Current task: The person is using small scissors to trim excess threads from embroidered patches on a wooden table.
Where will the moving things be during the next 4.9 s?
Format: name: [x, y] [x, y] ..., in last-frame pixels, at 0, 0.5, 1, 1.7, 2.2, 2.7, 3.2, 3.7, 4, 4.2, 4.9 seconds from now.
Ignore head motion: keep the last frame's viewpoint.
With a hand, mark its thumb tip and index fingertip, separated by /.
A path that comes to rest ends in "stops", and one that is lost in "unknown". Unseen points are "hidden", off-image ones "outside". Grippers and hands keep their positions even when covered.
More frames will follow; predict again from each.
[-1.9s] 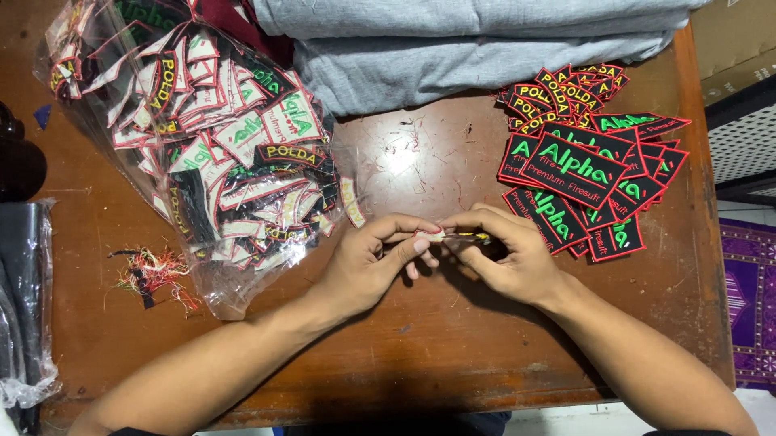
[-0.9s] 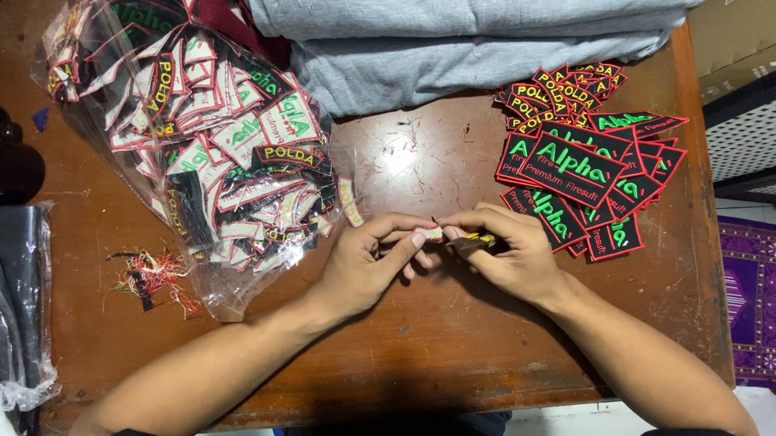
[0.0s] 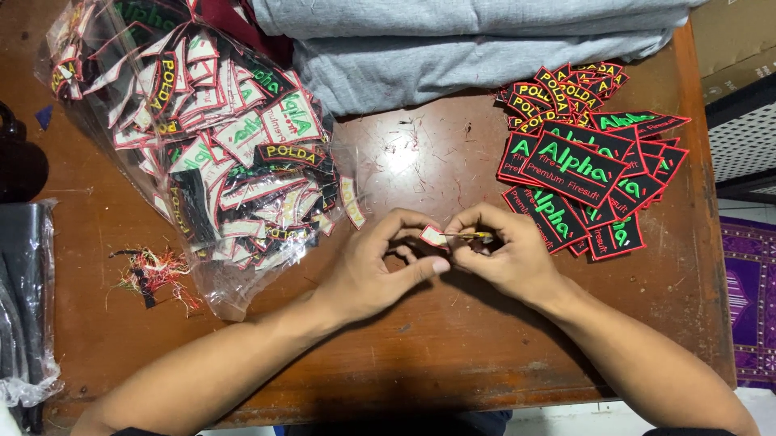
small curved red-edged embroidered patch: [434, 237] [430, 239] [433, 241] [422, 219] [419, 211] [419, 214] [421, 219] [421, 222] [423, 225] [424, 226] [418, 218]
yellow-handled thread snips: [473, 235] [467, 241] [467, 246] [490, 211] [472, 207] [470, 206] [467, 210] [462, 214] [460, 217] stops
left hand: [443, 268]/[438, 227] [428, 251]/[424, 245] [440, 258]/[431, 249] [412, 222]/[414, 221] [409, 216]/[408, 214] [412, 227]/[405, 212] [417, 229]/[411, 216] [417, 234]/[412, 206] [419, 235]/[416, 215] [418, 235]/[417, 220] [408, 224]/[410, 218]
right hand: [454, 245]/[452, 233] [453, 253]/[448, 241] [449, 256]/[445, 243] [490, 211]/[461, 185] [458, 219]/[449, 198] [459, 218]/[450, 196] [454, 222]/[445, 200] [455, 221]/[445, 204] [451, 221]/[444, 207] stops

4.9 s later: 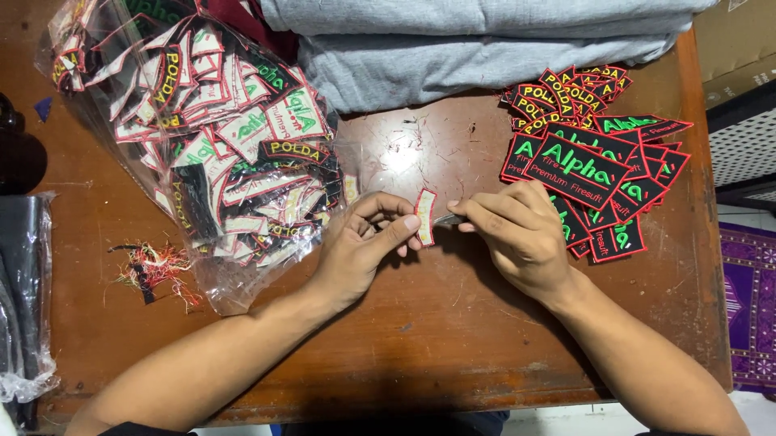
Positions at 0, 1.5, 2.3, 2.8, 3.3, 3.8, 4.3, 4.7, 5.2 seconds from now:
small curved red-edged embroidered patch: [424, 217] [426, 219] [427, 222] [428, 222] [427, 220] [427, 221] [430, 223] [430, 224] [439, 234]
yellow-handled thread snips: [464, 217] [464, 218] [462, 219] [462, 219] [468, 212] [463, 217] [468, 217] [486, 212] [500, 213]
left hand: [414, 222]/[416, 216] [415, 224]/[417, 218] [418, 227]/[419, 220] [417, 228]/[420, 219] [416, 226]/[418, 219] [417, 226]/[419, 220] [420, 229]/[422, 222] [419, 229]/[421, 222] [431, 240]/[433, 233]

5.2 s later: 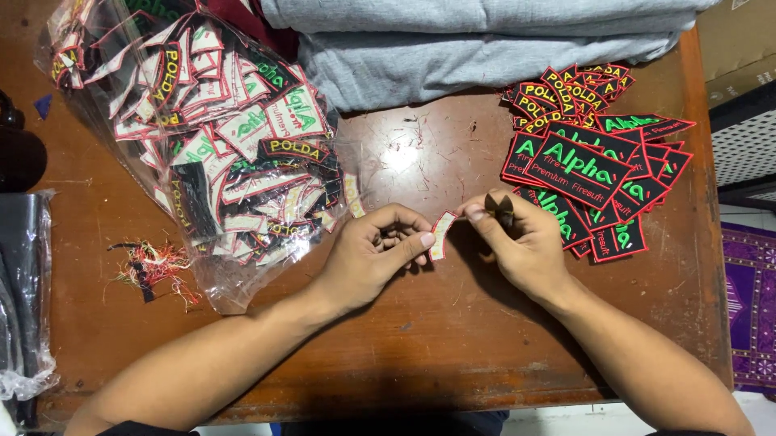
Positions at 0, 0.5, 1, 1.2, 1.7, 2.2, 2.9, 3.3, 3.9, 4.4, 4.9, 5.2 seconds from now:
small curved red-edged embroidered patch: [439, 234] [440, 237] [439, 236] [437, 234] [435, 230] [435, 245] [442, 247] [442, 245] [446, 253] [439, 244] [436, 235] [433, 238]
yellow-handled thread snips: [501, 213] [504, 208] [486, 229] [484, 231] [487, 229] [467, 249] [483, 231] [484, 231] [481, 231] [468, 226] [479, 220] [469, 221]
left hand: [431, 240]/[433, 233] [432, 240]/[434, 233] [432, 240]/[433, 232] [430, 238]/[430, 230] [426, 235]/[426, 227] [434, 235]/[435, 224] [436, 251]/[439, 245] [436, 243]/[441, 240] [442, 254]/[445, 231] [436, 248]/[438, 235] [438, 237]/[443, 223] [431, 237]/[436, 229]
right hand: [470, 211]/[461, 218] [469, 206]/[469, 211] [449, 237]/[449, 230] [449, 242]/[447, 234] [459, 230]/[457, 221] [444, 256]/[442, 254] [450, 240]/[450, 242] [450, 239]/[453, 241] [445, 245]/[444, 246] [446, 247]/[456, 216] [468, 233]/[455, 197] [464, 230]/[451, 203]

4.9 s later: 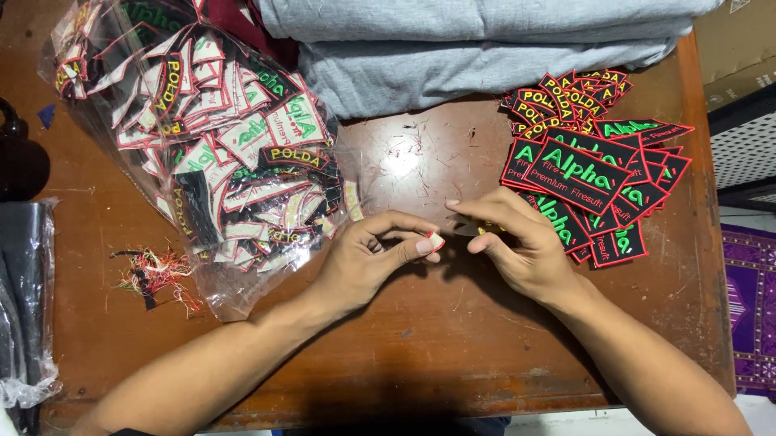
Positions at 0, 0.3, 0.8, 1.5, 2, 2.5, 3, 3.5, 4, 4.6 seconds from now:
small curved red-edged embroidered patch: [435, 242] [433, 246] [436, 252] [434, 260] [434, 262] [434, 262] [434, 262] [434, 263] [434, 259] [432, 252]
yellow-handled thread snips: [478, 228] [468, 229] [465, 229] [460, 237] [460, 239] [459, 238] [459, 239] [459, 238] [463, 231] [461, 231]
left hand: [437, 245]/[442, 231] [431, 244]/[435, 237] [432, 252]/[437, 246] [433, 259]/[438, 255] [434, 260]/[438, 258] [433, 259]/[440, 255] [432, 259]/[439, 257] [433, 259]/[440, 257] [434, 259]/[440, 255] [431, 248]/[435, 243]
right hand: [466, 241]/[453, 204] [463, 238]/[450, 211] [459, 245]/[446, 226] [456, 250]/[444, 233] [453, 251]/[443, 237] [453, 252]/[443, 238] [452, 253]/[444, 241] [452, 253]/[443, 241] [456, 243]/[448, 232] [454, 244]/[446, 227]

